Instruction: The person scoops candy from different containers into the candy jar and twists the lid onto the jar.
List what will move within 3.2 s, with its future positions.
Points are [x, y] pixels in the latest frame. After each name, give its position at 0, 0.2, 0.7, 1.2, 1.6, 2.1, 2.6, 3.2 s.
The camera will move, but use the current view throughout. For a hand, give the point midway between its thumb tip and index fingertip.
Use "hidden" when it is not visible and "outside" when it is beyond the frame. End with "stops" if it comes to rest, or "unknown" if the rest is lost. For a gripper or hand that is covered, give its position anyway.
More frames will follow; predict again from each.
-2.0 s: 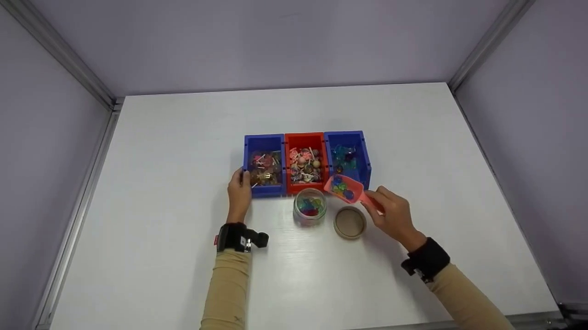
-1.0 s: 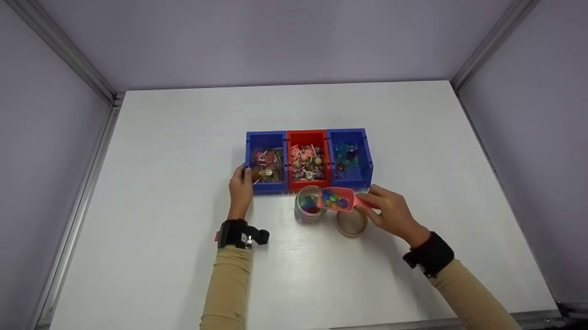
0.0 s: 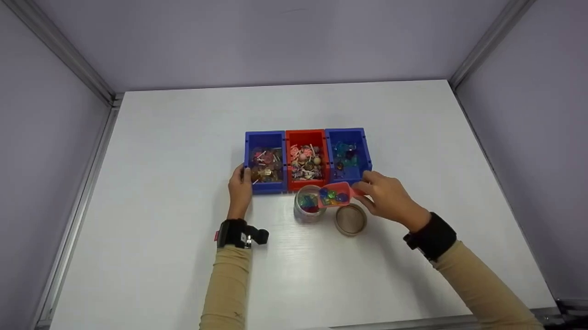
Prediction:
pink plastic scoop: [339, 194] [338, 193] [338, 190] [345, 187] [354, 180] [358, 168] [352, 168] [349, 167]
right hand: [354, 193] [351, 190] [349, 187] [359, 186] [369, 179] [370, 166] [367, 165] [358, 156]

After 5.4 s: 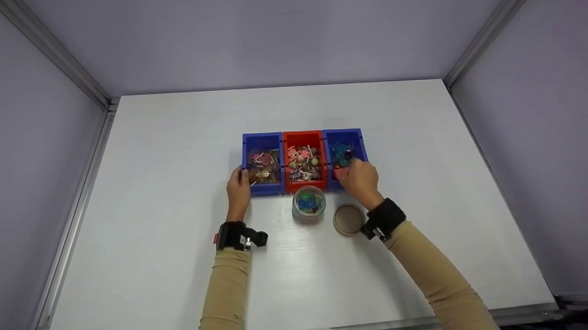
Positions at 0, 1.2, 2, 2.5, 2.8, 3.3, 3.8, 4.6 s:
pink plastic scoop: [341, 173] [342, 167] [345, 166] [347, 165] [348, 165] [351, 167] [354, 169] [342, 190]
right hand: [346, 173] [345, 174] [351, 175] [353, 176] [356, 176] [360, 177] [367, 178] [360, 191]

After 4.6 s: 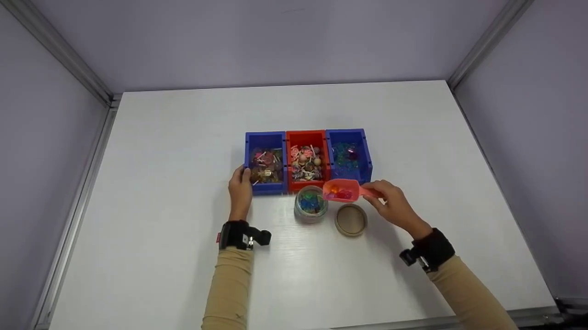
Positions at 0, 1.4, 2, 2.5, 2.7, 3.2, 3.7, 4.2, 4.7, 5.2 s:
pink plastic scoop: [345, 191] [343, 194] [341, 193] [340, 192] [340, 192] [348, 195] [359, 180] [358, 171] [351, 172] [343, 173]
right hand: [362, 192] [360, 194] [356, 192] [352, 191] [353, 190] [364, 193] [375, 180] [370, 172] [361, 167] [348, 162]

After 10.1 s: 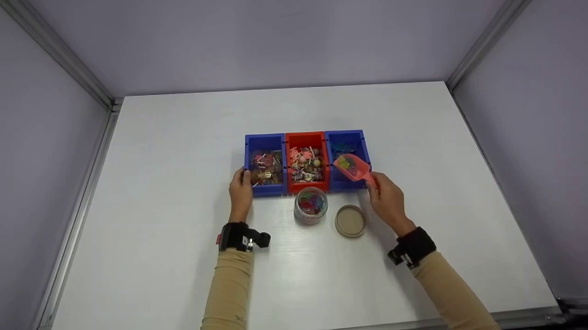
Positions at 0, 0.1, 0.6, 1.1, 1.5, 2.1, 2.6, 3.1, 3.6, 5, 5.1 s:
pink plastic scoop: [355, 169] [354, 172] [345, 186] [342, 200] [341, 199] [340, 198] [338, 197] [339, 198] [351, 190] [354, 173] [353, 173]
right hand: [367, 177] [367, 179] [362, 191] [359, 200] [359, 199] [358, 197] [351, 194] [353, 196] [366, 189] [364, 179] [363, 178]

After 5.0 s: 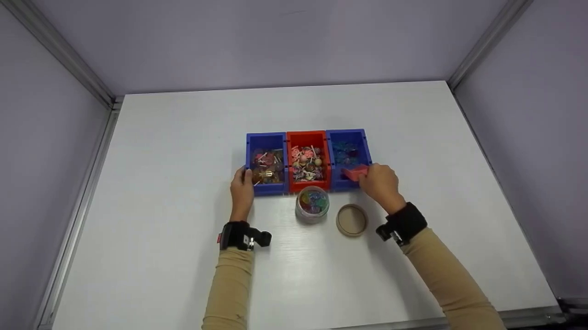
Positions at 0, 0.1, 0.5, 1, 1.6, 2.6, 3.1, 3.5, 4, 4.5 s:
pink plastic scoop: [356, 172] [355, 172] [353, 171] [353, 163] [353, 161] [352, 157] [353, 157] [354, 159] [356, 162] [356, 165]
right hand: [366, 178] [364, 177] [355, 172] [357, 172] [356, 172] [356, 168] [356, 167] [357, 169] [362, 172] [366, 174]

